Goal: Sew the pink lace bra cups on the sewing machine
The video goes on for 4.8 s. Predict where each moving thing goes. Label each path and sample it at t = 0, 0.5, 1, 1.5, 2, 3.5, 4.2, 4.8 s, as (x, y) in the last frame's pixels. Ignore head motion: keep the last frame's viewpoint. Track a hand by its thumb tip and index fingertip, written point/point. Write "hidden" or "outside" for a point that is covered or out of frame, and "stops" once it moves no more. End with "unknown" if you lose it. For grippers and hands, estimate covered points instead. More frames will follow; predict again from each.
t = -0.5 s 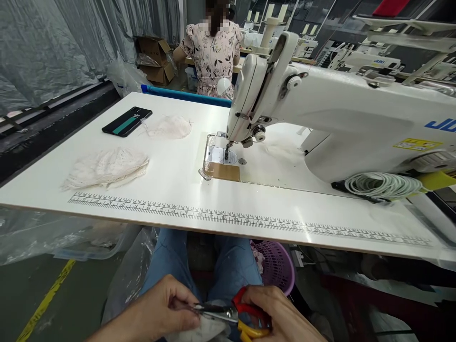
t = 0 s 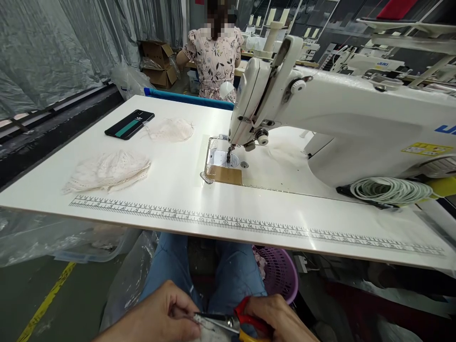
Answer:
red and yellow scissors: (237, 324) (236, 322) (234, 323) (236, 325) (241, 312) (239, 328) (237, 330) (314, 254)
sewn pink lace bra cup: (210, 333) (205, 335) (204, 337) (206, 335) (202, 324) (199, 328) (199, 328) (203, 315)
left hand: (205, 331)/(198, 333) (204, 329)/(199, 333) (205, 329)/(199, 335) (205, 325)/(198, 328) (202, 319)/(195, 321) (204, 316)/(202, 319) (206, 317)/(202, 323) (206, 310)/(203, 311)

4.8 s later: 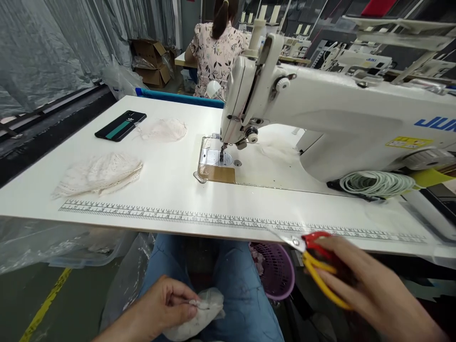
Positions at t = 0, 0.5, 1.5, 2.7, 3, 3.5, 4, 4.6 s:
red and yellow scissors: (305, 248) (312, 215) stops
sewn pink lace bra cup: (198, 314) (198, 323) (198, 331) (199, 327) (196, 324) (177, 302) (142, 188) (159, 126)
left hand: (201, 309)/(199, 309) (202, 310)/(200, 321) (201, 332)/(200, 331) (192, 337)/(195, 332) (189, 331)/(193, 331) (168, 330)/(172, 320) unknown
right hand: (311, 269)/(307, 249) (299, 251)/(290, 241) (202, 332)/(207, 325) (201, 328)/(203, 320) (196, 329)/(200, 317) (175, 313)/(186, 298) (139, 117)/(158, 137) (167, 123)/(164, 122)

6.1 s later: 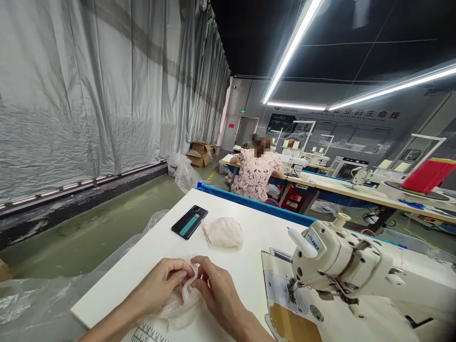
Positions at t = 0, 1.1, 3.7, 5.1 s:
striped pink lace piece: (182, 293) outside outside outside
left hand: (195, 269)/(194, 283) outside outside unknown
right hand: (199, 282)/(191, 265) outside (383, 325)/(385, 335) outside

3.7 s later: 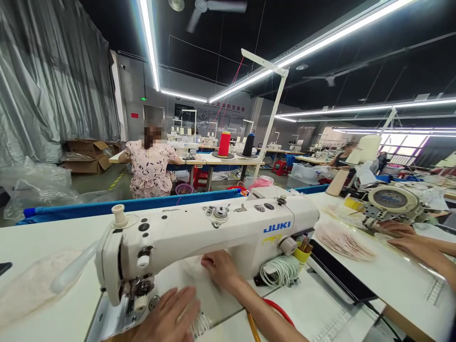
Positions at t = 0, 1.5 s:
striped pink lace piece: (196, 326) outside
right hand: (204, 261)/(204, 268) outside

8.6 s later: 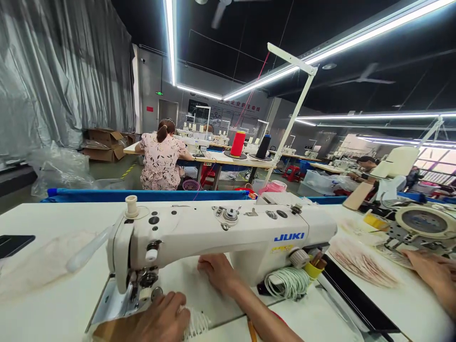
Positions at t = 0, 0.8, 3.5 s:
sheer white mesh sheet: (196, 280) outside (240, 335)
left hand: (173, 319)/(186, 316) (224, 286)/(232, 282) (246, 300)/(233, 304)

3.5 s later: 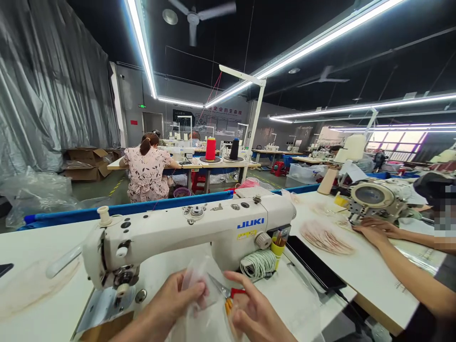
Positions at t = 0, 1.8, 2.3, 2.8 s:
sheer white mesh sheet: (203, 304) hidden hidden outside

